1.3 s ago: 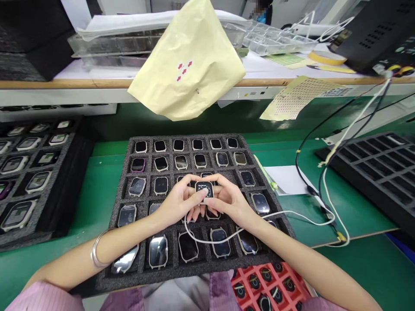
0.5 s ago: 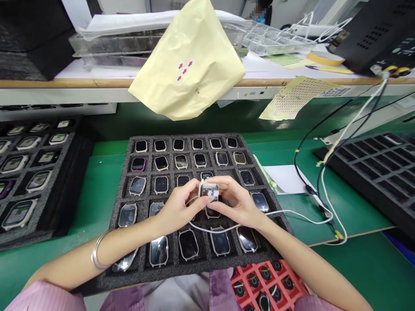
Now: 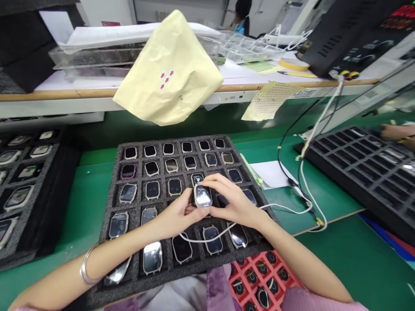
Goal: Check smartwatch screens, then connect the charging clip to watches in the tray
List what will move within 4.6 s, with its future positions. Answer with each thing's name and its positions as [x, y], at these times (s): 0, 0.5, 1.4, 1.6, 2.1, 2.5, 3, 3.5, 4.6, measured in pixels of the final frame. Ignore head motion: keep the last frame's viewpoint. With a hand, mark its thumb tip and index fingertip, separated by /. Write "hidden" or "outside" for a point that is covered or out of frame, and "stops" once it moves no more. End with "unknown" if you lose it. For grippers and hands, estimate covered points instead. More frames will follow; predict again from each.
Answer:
black charging clip with white cable: [193, 199] [205, 206] [195, 202] [192, 199] hidden hidden hidden hidden [191, 186]
black foam watch tray: [182, 200] [182, 200] [182, 200] [182, 200] [182, 200] [184, 196] [176, 178] [172, 178] [172, 178]
silver smartwatch: [203, 195] [275, 180] [271, 179] stops
silver smartwatch: [235, 175] [235, 175] [204, 200] [199, 197] [197, 201] [196, 201] [195, 191] [189, 184] [205, 158]
left hand: [208, 206]/[203, 199] [214, 216]/[211, 212] [210, 220]/[211, 196] [209, 211]/[207, 197] [209, 203]/[205, 196] [207, 202]/[200, 201] [206, 193]/[198, 194] [198, 188]/[196, 182] [203, 195]/[201, 185]
right hand: [207, 201]/[202, 183] [268, 181]/[267, 171] [206, 207]/[200, 190] [199, 207]/[193, 191] [197, 210]/[193, 193] [209, 276]/[213, 247] [188, 238]/[196, 223] [190, 196]/[189, 173] [205, 162]/[204, 152]

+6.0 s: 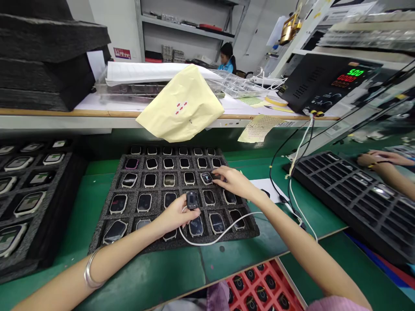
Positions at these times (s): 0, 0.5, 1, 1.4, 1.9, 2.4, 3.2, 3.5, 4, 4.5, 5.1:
black charging clip with white cable: [192, 200] [195, 204] [196, 206] hidden hidden hidden hidden [197, 212] [189, 214] [186, 208] hidden
silver smartwatch: [230, 196] [230, 195] [207, 203] [195, 205] [196, 206] [197, 209] [198, 212] [227, 195] hidden hidden [228, 194]
silver smartwatch: [209, 197] [209, 197] [209, 197] [209, 197] [209, 197] [209, 197] [209, 197] [209, 197] [210, 203] [213, 194] [183, 206]
left hand: [205, 212]/[198, 204] [206, 221]/[205, 209] [204, 230]/[205, 211] [204, 212]/[202, 210] [205, 212]/[203, 211] unknown
right hand: [218, 180]/[214, 176] [231, 203]/[225, 191] [209, 209]/[206, 195] [196, 214]/[190, 200] [205, 217]/[197, 203] [232, 239]/[213, 229] [198, 221]/[194, 204] [223, 206]/[220, 190] [210, 207]/[211, 199] [209, 200]/[207, 189] [184, 213]/[179, 197]

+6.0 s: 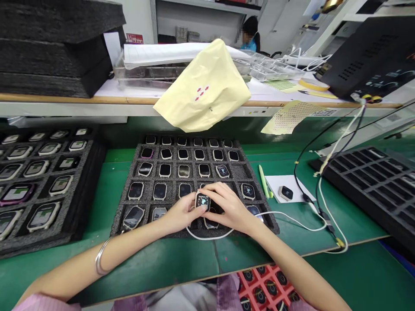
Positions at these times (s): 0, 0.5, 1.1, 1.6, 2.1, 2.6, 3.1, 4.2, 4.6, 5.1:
black charging clip with white cable: hidden [188, 195] [186, 194] hidden hidden hidden hidden [172, 196] [170, 193] hidden
silver smartwatch: [202, 201] [228, 187] hidden hidden [225, 187] stops
silver smartwatch: [207, 193] [207, 193] [200, 192] [190, 195] [187, 195] [188, 197] [188, 197] [204, 188] stops
silver smartwatch: [185, 190] [185, 190] [185, 190] [185, 190] [185, 190] [185, 190] [185, 190] [185, 190] [186, 188] [170, 194]
left hand: [211, 206]/[209, 200] [200, 206]/[198, 198] [198, 214]/[195, 199] [197, 200]/[195, 198] [195, 196]/[192, 199] [196, 198]/[193, 199] [196, 198]/[191, 200] [180, 202]/[180, 202] [175, 204]/[178, 197] [175, 205]/[175, 196]
right hand: [203, 211]/[198, 191] [222, 193]/[218, 180] [200, 199]/[198, 187] [195, 201]/[186, 189] [192, 200]/[183, 187] [192, 204]/[183, 188] [190, 205]/[184, 188] [202, 192]/[197, 177] [185, 194]/[183, 184] [173, 202]/[165, 186]

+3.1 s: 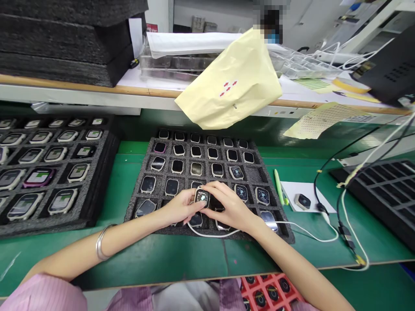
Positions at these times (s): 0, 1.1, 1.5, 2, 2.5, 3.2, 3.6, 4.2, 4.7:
black charging clip with white cable: hidden [186, 195] [184, 192] hidden hidden hidden hidden [171, 195] [167, 196]
silver smartwatch: [202, 198] [217, 190] stops
silver smartwatch: [197, 188] [197, 188] [198, 188] [183, 192] [183, 193] [188, 204] [188, 202] [200, 188] hidden
left hand: [212, 200]/[205, 201] [196, 203]/[193, 201] [190, 204]/[192, 196] [191, 205]/[189, 196] [190, 195]/[186, 198] [196, 207]/[192, 207] [197, 208]/[194, 204] [182, 205]/[180, 200] [174, 208]/[173, 197]
right hand: [204, 206]/[199, 188] [216, 193]/[212, 178] [198, 194]/[196, 183] [186, 201]/[180, 184] [184, 200]/[179, 185] [189, 212]/[184, 195] [189, 212]/[185, 193] [196, 194]/[192, 181] [180, 187]/[177, 180]

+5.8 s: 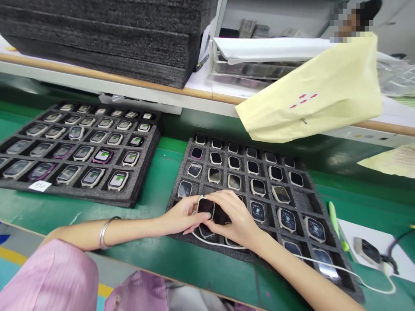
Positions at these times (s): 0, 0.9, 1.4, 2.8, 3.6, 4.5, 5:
silver smartwatch: [206, 208] [207, 216] [208, 211] [204, 194] hidden hidden [213, 199]
silver smartwatch: [185, 189] [185, 189] [185, 189] [185, 189] [181, 207] [181, 210] [183, 218]
left hand: [214, 214]/[211, 210] [213, 224]/[210, 220] [214, 219]/[212, 214] [191, 222]/[188, 209] [187, 233]/[185, 209] [187, 221]/[184, 218] [191, 222]/[190, 214]
right hand: [209, 215]/[205, 201] [217, 217]/[207, 206] [212, 224]/[207, 203] [196, 191]/[194, 184] [179, 214]/[174, 199] [187, 217]/[180, 203] [183, 228]/[177, 212]

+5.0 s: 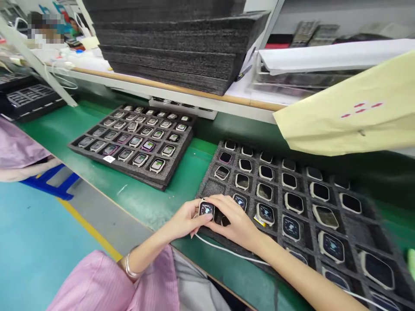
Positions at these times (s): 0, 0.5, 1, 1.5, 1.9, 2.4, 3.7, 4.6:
black charging clip with white cable: hidden hidden [204, 227] [198, 235] [199, 222] hidden [196, 230] [211, 223]
silver smartwatch: [207, 210] [206, 211] [215, 193] stops
silver smartwatch: hidden hidden [205, 209] [203, 209] [211, 218] [206, 225] [209, 210] [211, 210]
left hand: [215, 214]/[213, 210] [214, 214]/[211, 211] [214, 241]/[212, 229] [206, 249]/[207, 233] [209, 244]/[209, 227] [216, 230]/[212, 227] [205, 243]/[204, 233] [222, 238]/[217, 232]
right hand: [206, 219]/[203, 202] [205, 220]/[203, 202] [213, 196]/[215, 185] [202, 215]/[206, 207] [207, 225]/[208, 208] [202, 234]/[205, 218] [203, 218]/[209, 202] [231, 239]/[232, 218]

